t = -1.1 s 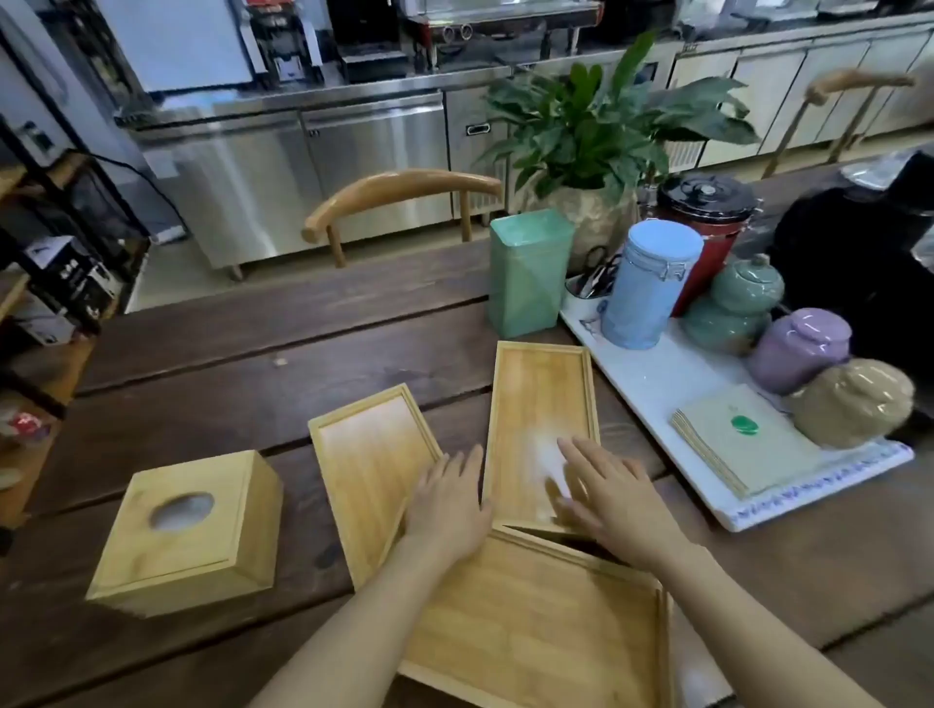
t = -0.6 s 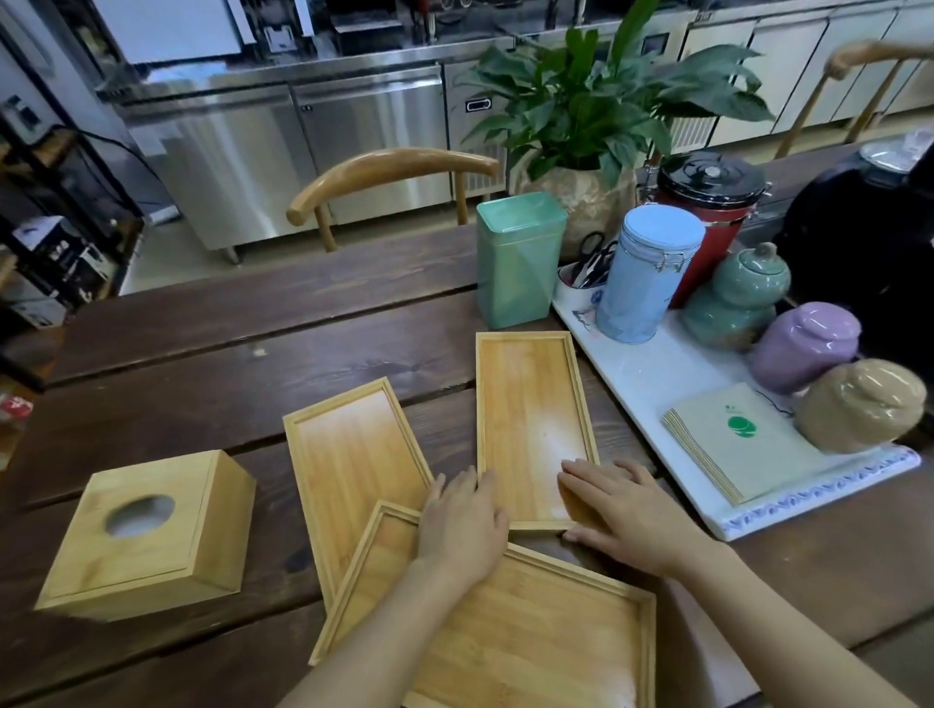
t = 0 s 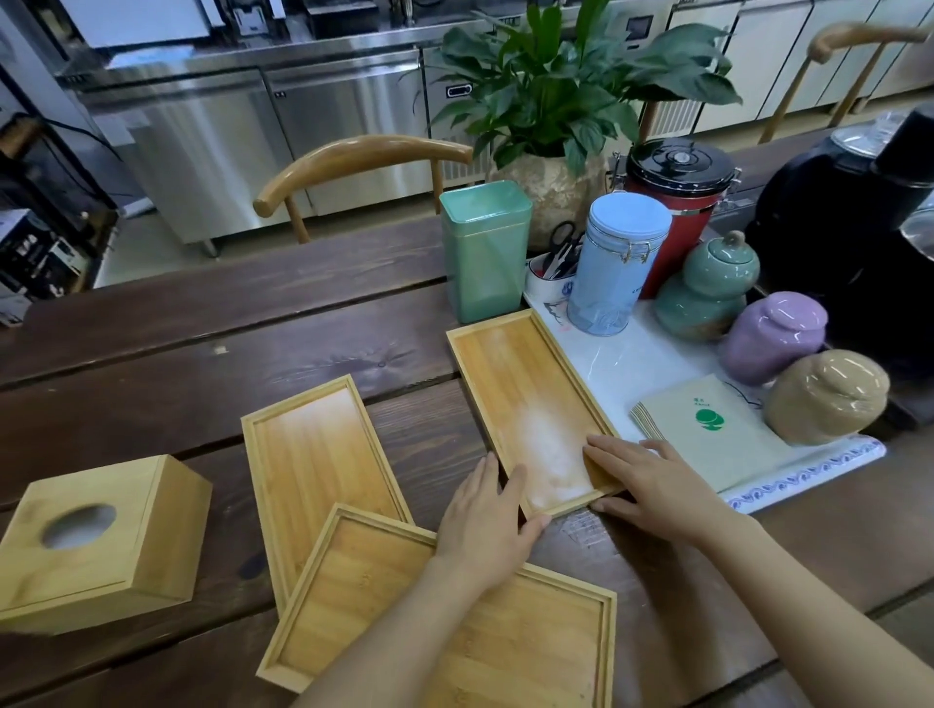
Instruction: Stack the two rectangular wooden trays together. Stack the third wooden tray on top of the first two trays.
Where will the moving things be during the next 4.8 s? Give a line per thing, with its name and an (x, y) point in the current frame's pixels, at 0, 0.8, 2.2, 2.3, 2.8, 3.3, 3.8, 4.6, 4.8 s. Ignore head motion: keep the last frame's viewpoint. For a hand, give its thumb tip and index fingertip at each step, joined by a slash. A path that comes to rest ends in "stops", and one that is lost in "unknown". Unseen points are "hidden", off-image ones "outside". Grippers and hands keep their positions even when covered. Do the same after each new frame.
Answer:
rectangular wooden tray: (536, 413) (501, 338) (501, 338) (501, 338) hidden hidden hidden hidden hidden
rectangular wooden tray: (445, 625) (458, 652) (565, 460) (562, 453) (548, 411) (542, 403) stops
rectangular wooden tray: (324, 479) (324, 479) (324, 479) (324, 479) (324, 479) (324, 479) (324, 479) (318, 511) (312, 518)
left hand: (545, 507)/(520, 453) (336, 606)/(284, 565) (524, 499)/(518, 510) (529, 491)/(516, 495) (570, 517)/(532, 457) (546, 509)/(536, 480) (587, 577)/(567, 545) (310, 533)/(235, 552) (314, 519)/(270, 528)
right hand: (590, 502)/(583, 446) (475, 562)/(476, 544) (618, 446)/(620, 446) (624, 452)/(630, 459) (611, 406)/(616, 421) (608, 398)/(610, 409) (607, 398)/(607, 409) (345, 520)/(379, 473) (349, 509)/(378, 482)

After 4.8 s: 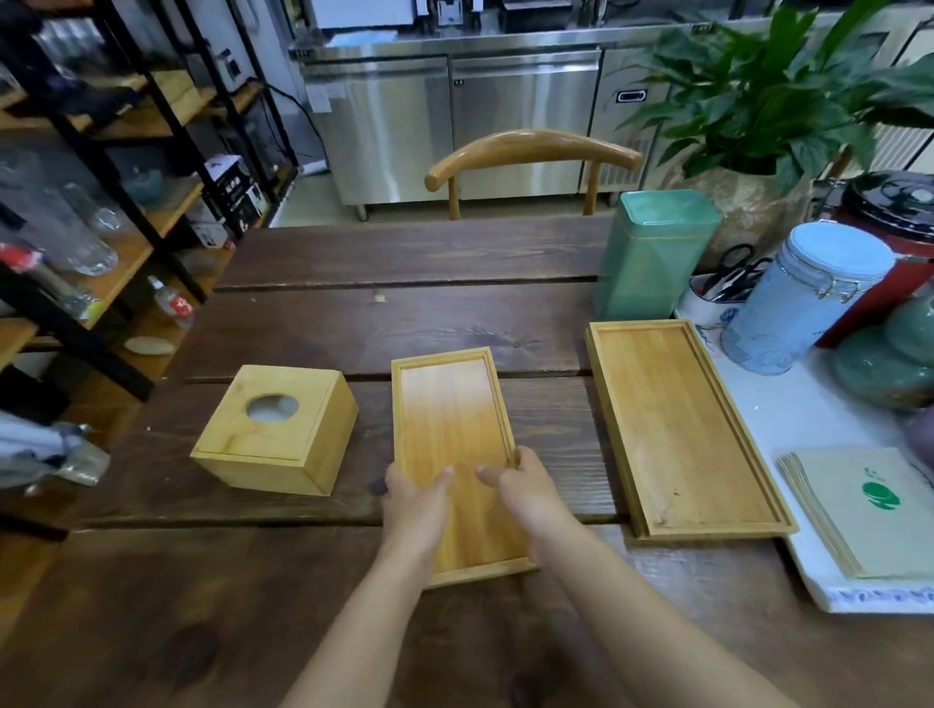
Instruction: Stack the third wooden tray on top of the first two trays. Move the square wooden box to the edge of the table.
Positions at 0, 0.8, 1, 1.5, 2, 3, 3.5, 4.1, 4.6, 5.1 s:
rectangular wooden tray: (457, 457) (667, 422) (689, 419) (681, 417) (688, 416) (687, 418) (684, 414) (641, 418) (641, 418) hidden
square wooden tissue box: (277, 428) (277, 428) (277, 428) (277, 428) (277, 428) (277, 428) (277, 428) (277, 428) (193, 481) outside
left hand: (443, 462)/(400, 459) (631, 449)/(593, 409) (645, 438)/(608, 413) (640, 434)/(610, 393) (646, 375)/(608, 359) (636, 376)/(600, 356) (604, 383)/(591, 374) (208, 411)/(196, 421) (126, 470)/(133, 445) outside
right hand: (478, 463)/(500, 448) (747, 426)/(743, 441) (767, 425)/(762, 437) (751, 420)/(746, 434) (715, 374)/(704, 375) (722, 383)/(705, 366) (715, 362)/(719, 352) (329, 410)/(374, 397) (135, 506)/(211, 476) outside

